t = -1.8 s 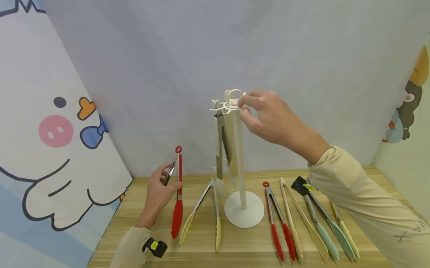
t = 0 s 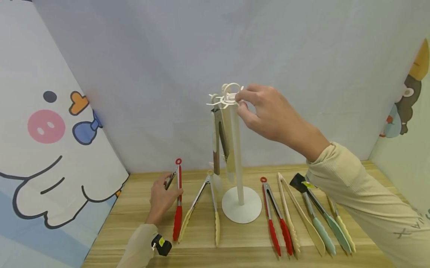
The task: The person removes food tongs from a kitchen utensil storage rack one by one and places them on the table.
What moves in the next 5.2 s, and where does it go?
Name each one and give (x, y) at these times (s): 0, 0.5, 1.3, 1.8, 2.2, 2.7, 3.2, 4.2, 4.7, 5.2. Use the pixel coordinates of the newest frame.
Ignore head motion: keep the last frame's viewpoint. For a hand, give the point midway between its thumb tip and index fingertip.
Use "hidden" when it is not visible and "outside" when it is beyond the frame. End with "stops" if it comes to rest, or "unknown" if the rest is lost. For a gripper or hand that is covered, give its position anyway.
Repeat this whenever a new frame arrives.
red-tipped steel tongs: (179, 197) (179, 200) (177, 206) (177, 210) (178, 211) (177, 211) (158, 208) stops
left hand: (177, 179) (177, 181) (175, 187) (176, 191) (176, 192) (175, 187) (181, 176) (204, 155) (211, 152) (214, 151)

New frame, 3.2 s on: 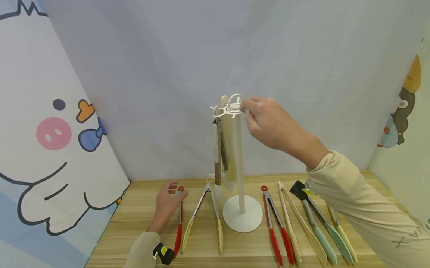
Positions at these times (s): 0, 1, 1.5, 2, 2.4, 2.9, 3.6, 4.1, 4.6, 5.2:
white-tipped steel tongs: (218, 158) (218, 158) (218, 158) (218, 158) (224, 165) (225, 167) (219, 166) (212, 167) (199, 170) (189, 176)
left hand: (183, 184) (207, 162) (213, 160) (217, 159) (219, 162) (219, 164) (214, 164) (207, 164) (196, 166) (186, 169)

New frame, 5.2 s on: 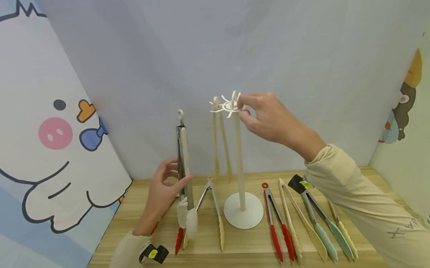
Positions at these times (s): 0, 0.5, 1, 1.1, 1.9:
white-tipped steel tongs: (185, 173) (174, 179) (164, 184) (163, 185) (148, 192)
left hand: (185, 167) (175, 169) (166, 172) (164, 172) (152, 176)

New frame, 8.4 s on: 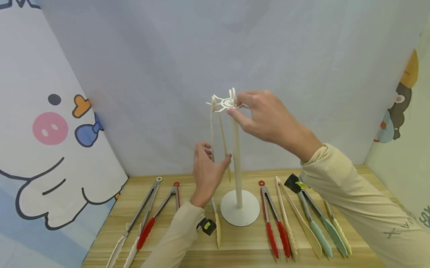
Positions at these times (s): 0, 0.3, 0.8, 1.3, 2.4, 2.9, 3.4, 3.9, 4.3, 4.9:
beige plastic tongs: (218, 140) (216, 140) (208, 141) (202, 142) (182, 149) (169, 158) (159, 165) (147, 174) (142, 179) (129, 188)
left hand: (218, 149) (216, 151) (207, 149) (200, 150) (183, 156) (171, 163) (162, 168) (151, 173) (146, 177) (134, 183)

